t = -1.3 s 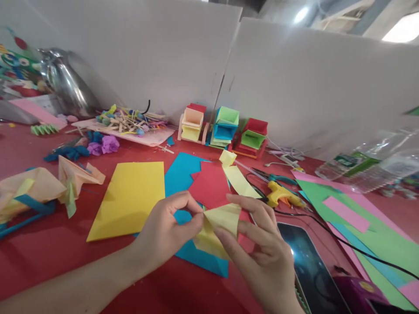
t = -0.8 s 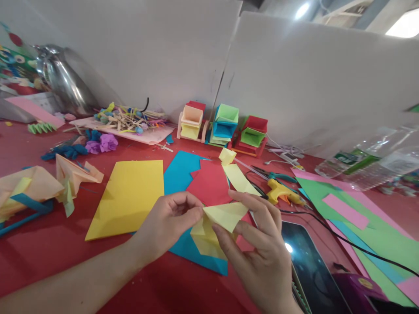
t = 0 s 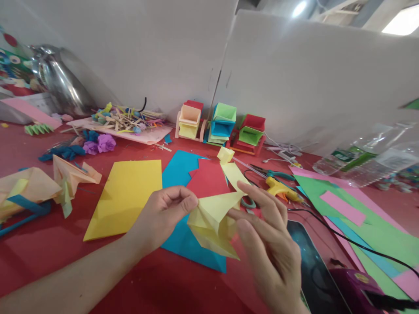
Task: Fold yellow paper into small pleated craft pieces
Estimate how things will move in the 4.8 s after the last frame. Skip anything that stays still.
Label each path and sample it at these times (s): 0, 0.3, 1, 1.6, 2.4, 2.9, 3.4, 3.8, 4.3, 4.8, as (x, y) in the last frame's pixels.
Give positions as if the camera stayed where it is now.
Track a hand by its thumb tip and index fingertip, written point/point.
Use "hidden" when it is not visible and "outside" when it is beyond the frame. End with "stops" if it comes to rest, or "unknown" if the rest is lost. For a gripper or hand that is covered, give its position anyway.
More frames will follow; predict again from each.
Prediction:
pale yellow folded origami paper: (213, 222) (211, 224) (217, 220) (211, 233) (209, 229) (205, 226) (204, 212) (203, 221) (205, 225) (203, 231)
left hand: (197, 197)/(196, 209) (198, 195)/(194, 206) (198, 200)/(197, 209) (204, 211)/(207, 215) (203, 206)/(207, 213) (201, 211)/(204, 210) (196, 200)/(193, 201) (197, 203)/(197, 203) (203, 212)/(200, 211) (200, 206)/(203, 214)
right hand: (242, 219)/(225, 219) (224, 217)/(226, 213) (231, 217)/(229, 225) (222, 220)/(220, 229) (221, 213)/(214, 222) (220, 215)/(216, 226) (227, 213)/(215, 208) (218, 219)/(217, 221) (221, 222)/(220, 225) (216, 221)/(214, 227)

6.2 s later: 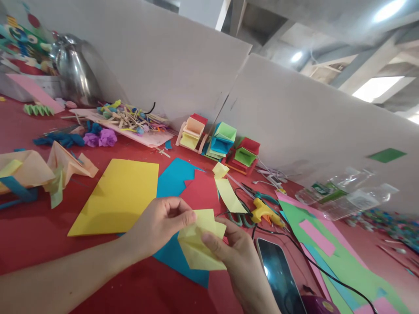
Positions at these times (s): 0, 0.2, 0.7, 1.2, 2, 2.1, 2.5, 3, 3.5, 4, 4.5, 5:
pale yellow folded origami paper: (200, 240) (201, 248) (196, 239) (195, 255) (192, 256) (194, 252) (200, 243) (198, 229) (194, 211) (196, 220) (195, 219) (190, 215)
left hand: (196, 211)/(190, 222) (202, 236)/(193, 235) (194, 221)/(181, 225) (188, 241)/(181, 258) (184, 235)/(167, 248) (180, 239)/(178, 248) (187, 241)/(201, 228) (194, 218)/(187, 230) (194, 202)/(198, 205) (201, 217)/(202, 214) (194, 207)/(192, 211) (190, 198)/(187, 207)
right hand: (203, 229)/(202, 220) (198, 237)/(196, 234) (209, 232)/(218, 248) (205, 246)/(212, 257) (204, 249)/(211, 261) (205, 244)/(212, 256) (212, 233)/(212, 242) (219, 221)/(211, 225) (227, 218)/(222, 205) (201, 228)/(199, 210) (194, 233)/(195, 230) (196, 230)/(194, 234)

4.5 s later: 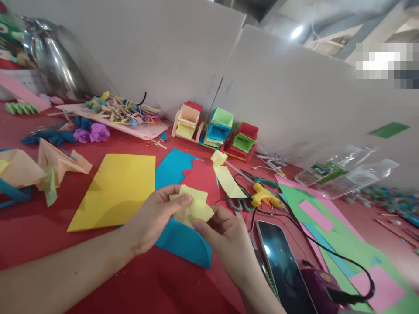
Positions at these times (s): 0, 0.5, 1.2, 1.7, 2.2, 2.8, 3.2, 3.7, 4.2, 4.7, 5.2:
pale yellow folded origami paper: (194, 207) (188, 203) (183, 199) (187, 206) (196, 208) (188, 215) (186, 217) (201, 203) (194, 215) (177, 238) (177, 234)
left hand: (192, 195)/(190, 199) (187, 186)/(185, 196) (182, 179)/(187, 188) (187, 184)/(192, 196) (198, 205)/(201, 206) (192, 192)/(192, 197) (190, 193)/(188, 201) (197, 206)/(200, 210) (196, 214)/(194, 215) (163, 264)/(172, 251) (163, 253)/(169, 254)
right hand: (193, 220)/(195, 217) (195, 217)/(194, 221) (193, 221)/(196, 224) (194, 218)/(194, 221) (200, 211)/(198, 218) (200, 209)/(203, 236) (195, 216)/(196, 233) (207, 207)/(211, 221) (205, 220)/(199, 219) (193, 259)/(179, 245) (183, 257)/(179, 254)

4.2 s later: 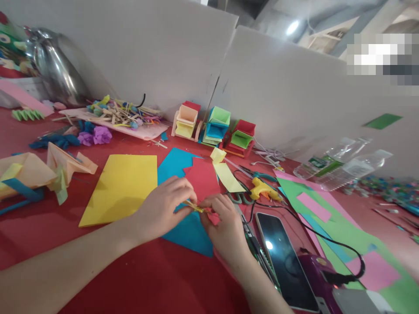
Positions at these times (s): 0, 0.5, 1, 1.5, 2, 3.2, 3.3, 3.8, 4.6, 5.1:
pale yellow folded origami paper: (196, 208) (181, 229) stops
left hand: (197, 206)/(196, 207) (169, 253)/(176, 241) (169, 243)/(174, 244) (172, 238)/(174, 241) (171, 247)/(173, 241) (171, 239)/(171, 244) (172, 238)/(171, 245) (173, 238)/(168, 240) (173, 227)/(168, 235) (175, 235)/(171, 238)
right hand: (206, 212)/(200, 211) (196, 249)/(183, 236) (187, 246)/(183, 244) (190, 240)/(186, 243) (190, 241)/(186, 245) (191, 244)/(188, 243) (190, 241)/(187, 243) (192, 237)/(189, 244) (192, 233)/(189, 238) (191, 235)/(190, 237)

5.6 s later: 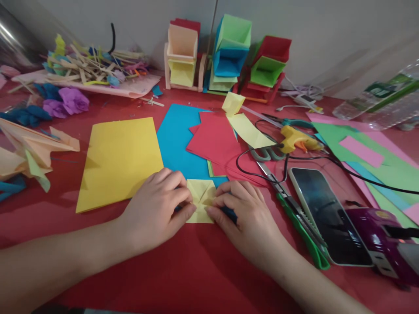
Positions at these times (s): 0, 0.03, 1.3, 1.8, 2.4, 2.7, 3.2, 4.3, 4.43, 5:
pale yellow folded origami paper: (201, 201) (201, 201) (201, 202) (201, 202) (200, 206) (202, 208) (207, 215) (195, 226) (196, 227) (200, 218)
left hand: (195, 202)/(185, 208) (194, 203)/(186, 208) (189, 200)/(202, 183) (189, 220)/(196, 211) (186, 214)/(202, 204) (177, 207)/(214, 199) (203, 214)/(209, 212) (198, 199)/(205, 205) (196, 193)/(204, 204) (206, 211)/(208, 215)
right hand: (211, 206)/(214, 211) (211, 205)/(214, 211) (212, 203)/(218, 199) (212, 213)/(206, 213) (215, 210)/(209, 208) (218, 207)/(211, 208) (214, 215)/(214, 205) (222, 218)/(202, 206) (220, 220)/(202, 207) (218, 216)/(208, 209)

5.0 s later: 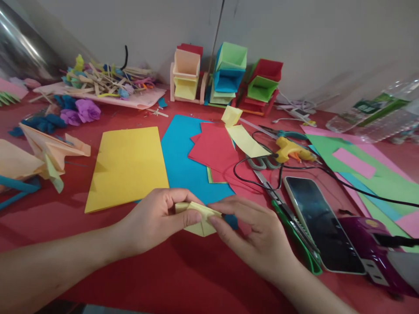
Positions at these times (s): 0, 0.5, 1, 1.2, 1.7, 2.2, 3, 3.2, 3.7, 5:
pale yellow folded origami paper: (199, 219) (200, 221) (205, 227) (204, 232) (200, 229) (230, 160) (238, 185) (236, 180) (210, 148) (210, 150)
left hand: (204, 212)/(206, 217) (202, 214)/(203, 221) (201, 218)/(201, 226) (200, 219)/(196, 232) (202, 217)/(196, 224) (231, 162)/(218, 161) (247, 181)/(241, 174) (237, 177)/(229, 179) (207, 152)/(203, 152) (202, 147)/(206, 144)
right hand: (215, 217)/(206, 211) (214, 218)/(202, 218) (211, 223)/(206, 229) (213, 227)/(205, 234) (209, 220)/(204, 224) (244, 172)/(235, 176) (251, 167)/(239, 157) (246, 161)/(238, 157) (282, 162)/(285, 156) (303, 187)/(296, 184)

